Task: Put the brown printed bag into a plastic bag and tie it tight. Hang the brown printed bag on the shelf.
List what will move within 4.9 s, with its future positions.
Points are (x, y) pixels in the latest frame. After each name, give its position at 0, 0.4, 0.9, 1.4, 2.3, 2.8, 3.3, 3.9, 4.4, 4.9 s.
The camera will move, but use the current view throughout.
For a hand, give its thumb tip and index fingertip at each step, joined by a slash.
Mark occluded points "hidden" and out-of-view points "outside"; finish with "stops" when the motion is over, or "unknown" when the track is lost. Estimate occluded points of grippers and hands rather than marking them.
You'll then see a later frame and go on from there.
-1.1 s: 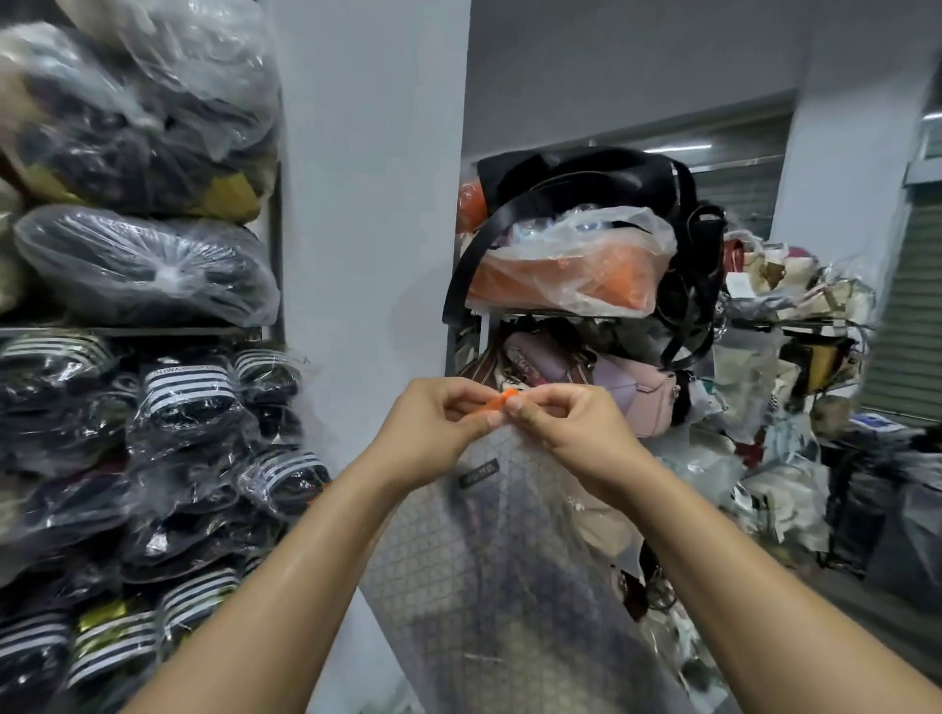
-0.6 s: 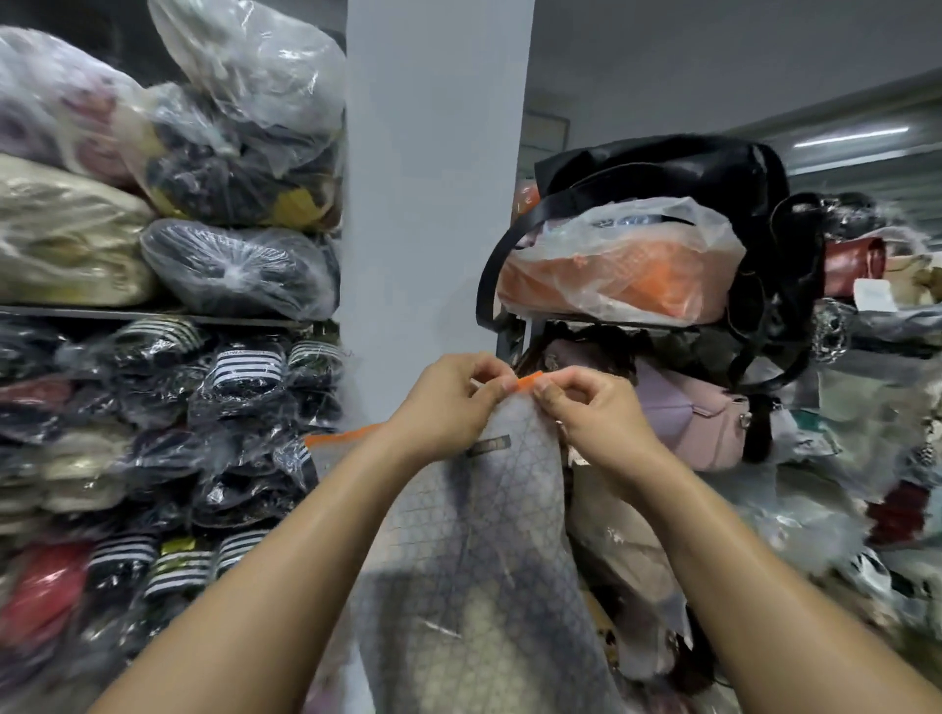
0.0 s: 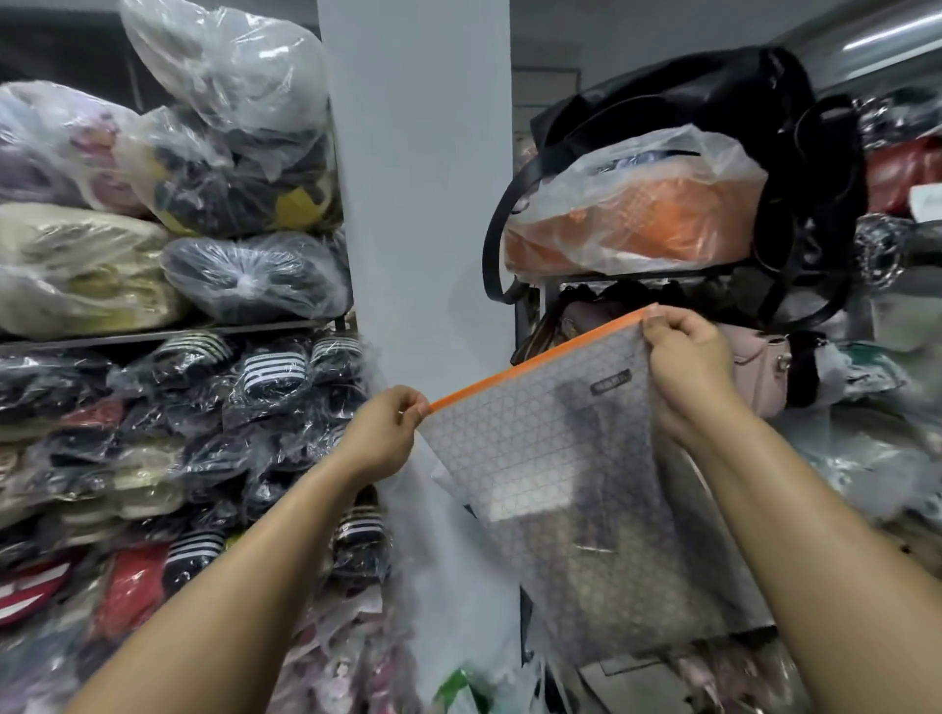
brown printed handbag in clear plastic bag with orange zipper: (589, 493) (570, 512) (526, 545) (591, 486) (548, 319) (555, 396) (580, 523) (659, 513) (663, 497) (670, 498)
left hand: (424, 403)/(423, 416) (406, 433)/(400, 459) unknown
right hand: (644, 312)/(638, 314) (635, 340)/(645, 334) (598, 295)/(611, 323) (607, 260)/(625, 302) (624, 338)/(653, 321) (636, 404)/(648, 385) (659, 543)/(675, 512) (710, 529)/(720, 519) (678, 506)/(692, 499) (673, 496)/(678, 494)

